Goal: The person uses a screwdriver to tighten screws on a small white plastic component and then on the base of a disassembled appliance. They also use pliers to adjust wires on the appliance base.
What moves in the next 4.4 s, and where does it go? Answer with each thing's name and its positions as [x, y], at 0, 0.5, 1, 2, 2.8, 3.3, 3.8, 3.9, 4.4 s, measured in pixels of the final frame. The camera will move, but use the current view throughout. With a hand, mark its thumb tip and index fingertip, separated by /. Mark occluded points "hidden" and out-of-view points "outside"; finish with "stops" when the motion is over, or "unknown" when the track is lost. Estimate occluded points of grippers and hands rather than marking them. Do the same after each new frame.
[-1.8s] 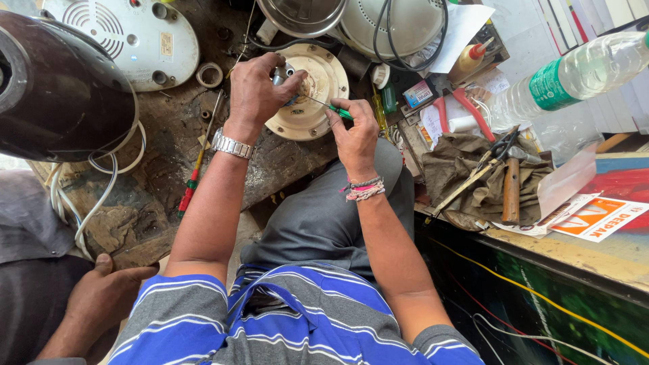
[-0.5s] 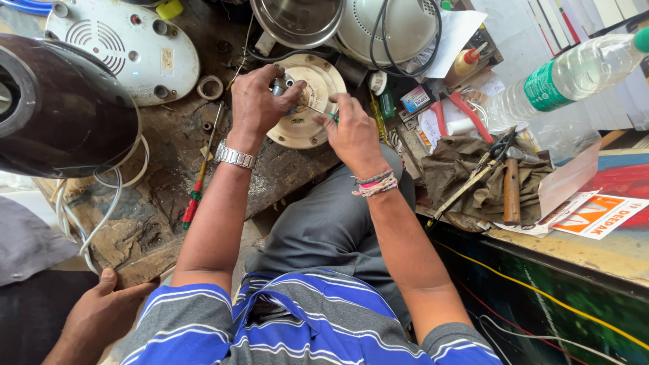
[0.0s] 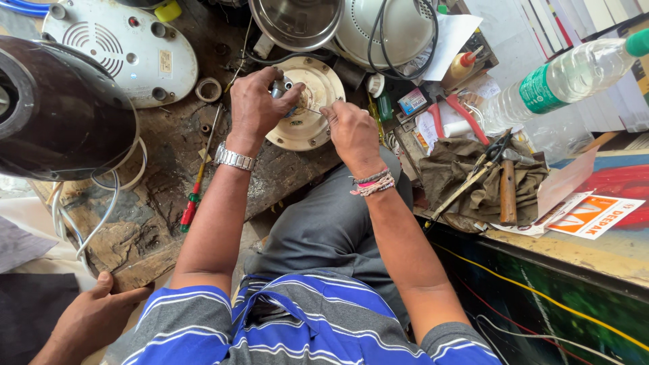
small green-handled screwdriver: [320, 114] [326, 115] [318, 111] [318, 112] [317, 114] [323, 117] [325, 114] [317, 114] [343, 133]
right hand: [320, 110]/[334, 111] [318, 116]/[333, 107] [319, 111]/[334, 111] [319, 109]/[334, 112] [318, 112]/[331, 112] [320, 122]/[326, 111] [318, 118]/[331, 110] [320, 114]/[332, 112] [321, 131]/[336, 138]

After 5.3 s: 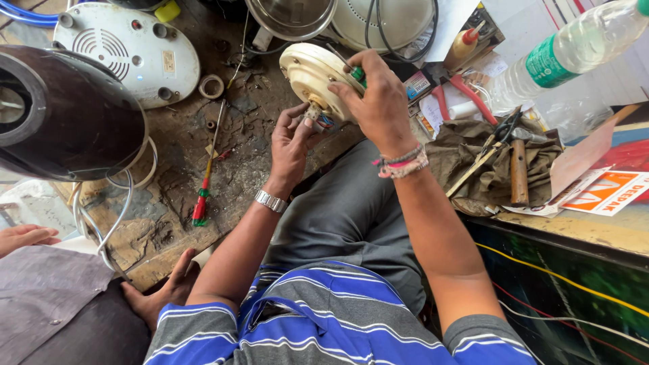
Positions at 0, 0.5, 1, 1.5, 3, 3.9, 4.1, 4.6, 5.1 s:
cream round ceiling fan motor: [322, 86] [323, 87] [322, 83] [323, 82] [320, 79] [329, 68] [324, 106] [320, 79] [320, 78]
small green-handled screwdriver: [354, 71] [377, 117] [363, 109] [337, 106] [328, 99] hidden hidden [341, 99] [334, 100]
right hand: [332, 84]/[355, 65] [369, 123]/[380, 108] [354, 110]/[363, 91] [332, 106]/[338, 95] [321, 102]/[317, 73] [279, 85]/[273, 69] [280, 76]/[274, 54] [338, 98]/[344, 74] [329, 102]/[331, 81]

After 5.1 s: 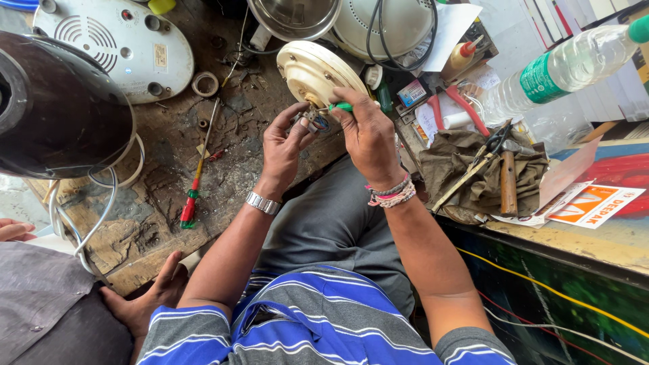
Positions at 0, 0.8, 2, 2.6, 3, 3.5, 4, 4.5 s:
small green-handled screwdriver: [337, 106] [324, 103] [326, 102] [328, 101] [340, 102] [332, 103] hidden hidden
right hand: [332, 108]/[335, 87] [315, 107]/[316, 75] [317, 106]/[316, 75] [328, 101]/[320, 72] [331, 101]/[336, 85] [321, 104]/[327, 81] [311, 106]/[302, 84] [329, 103]/[300, 86]

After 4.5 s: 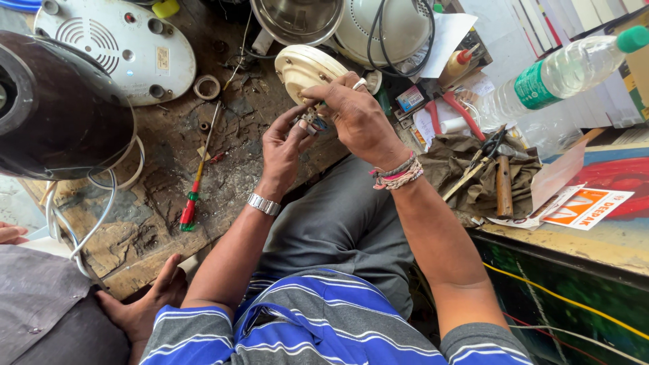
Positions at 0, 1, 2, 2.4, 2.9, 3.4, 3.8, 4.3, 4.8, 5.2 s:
cream round ceiling fan motor: [312, 79] [308, 74] [289, 117] [288, 123] stops
small green-handled screwdriver: hidden [332, 90] [317, 167] [336, 143] [336, 87] stops
pair of taped test probes with cord: [476, 166] [476, 166] [476, 166] [476, 166] [476, 166] [481, 166] [476, 184] [410, 184] [435, 200] [483, 197]
left hand: [303, 122]/[306, 107] [301, 117]/[301, 100] [295, 106]/[280, 72] [291, 121]/[280, 93] [293, 118]/[283, 92] [308, 121]/[288, 91] [439, 196]/[447, 199] [413, 174]/[424, 179] [369, 187]/[367, 163] [198, 184]/[177, 183]
right hand: [333, 106]/[306, 89] [334, 93]/[335, 75] [300, 159]/[302, 163] [329, 147]/[326, 134] [429, 160]/[440, 148] [454, 184]/[465, 174] [442, 235]/[448, 220] [400, 268]/[394, 258] [433, 218]/[429, 210] [477, 218]/[473, 208]

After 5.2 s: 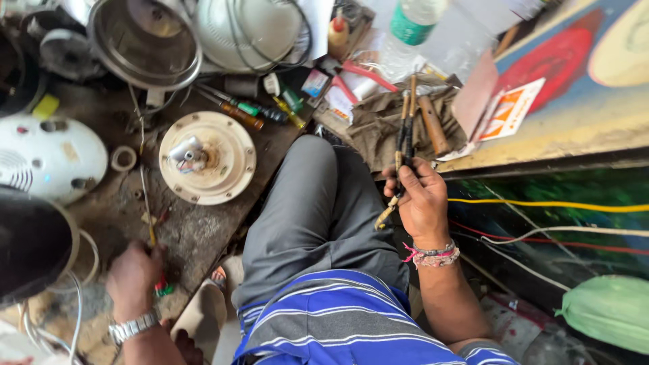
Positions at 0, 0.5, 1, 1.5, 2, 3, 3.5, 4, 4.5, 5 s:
long red-handled screwdriver: [151, 233] [133, 241] [298, 199] [302, 186] [300, 175] [293, 161] [251, 225] [251, 215] [247, 217] [194, 174]
pair of taped test probes with cord: [405, 147] [396, 151] [322, 182] [331, 188] [321, 163] [382, 160] [432, 114] [424, 112] [410, 115] [386, 128]
left hand: [160, 247]/[142, 254] [168, 239]/[162, 245] [334, 200]/[340, 189] [341, 190]/[341, 186] [337, 179]/[338, 176] [307, 171]/[311, 154] [255, 229]/[266, 222] [258, 220]/[265, 216] [253, 222]/[261, 217] [203, 190]/[204, 185]
right hand: [405, 169]/[399, 162] [399, 178]/[391, 172] [343, 212]/[335, 203] [568, 296]/[573, 279] outside [387, 172]/[380, 172] [426, 143]/[421, 147] [416, 144]/[411, 143] [406, 145]/[401, 144] [386, 152]/[386, 142]

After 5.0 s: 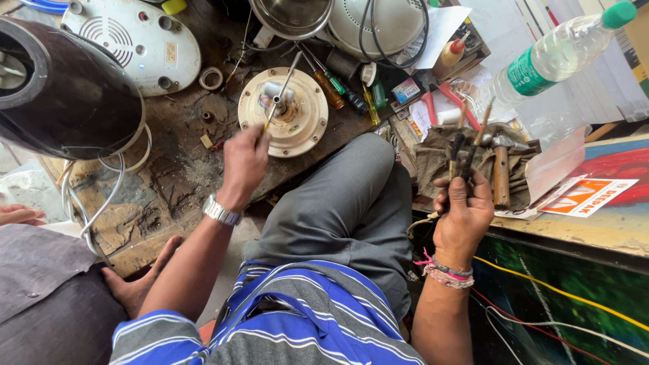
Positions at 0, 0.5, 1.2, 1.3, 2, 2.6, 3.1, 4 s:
cream round ceiling fan motor: [283, 112] [282, 112] [290, 114] [294, 114] [298, 86] [297, 93] [316, 93] [321, 92]
long red-handled screwdriver: [269, 120] [264, 116] [299, 90] [298, 84] [309, 49] [310, 60] [332, 57] [339, 56]
pair of taped test probes with cord: [461, 157] [448, 155] [399, 139] [393, 137] [353, 120] [385, 123] [367, 132] [364, 130]
left hand: [271, 136]/[273, 133] [248, 146]/[242, 141] [279, 112]/[280, 128] [273, 114]/[275, 131] [277, 85]/[288, 105] [278, 91]/[288, 109] [295, 89]/[303, 111] [302, 88]/[309, 110]
right hand: [458, 177]/[461, 168] [446, 178]/[450, 168] [409, 161]/[415, 151] [405, 161]/[412, 150] [377, 139]/[377, 130] [389, 142]/[395, 124] [374, 149]/[385, 135] [373, 143]/[377, 136]

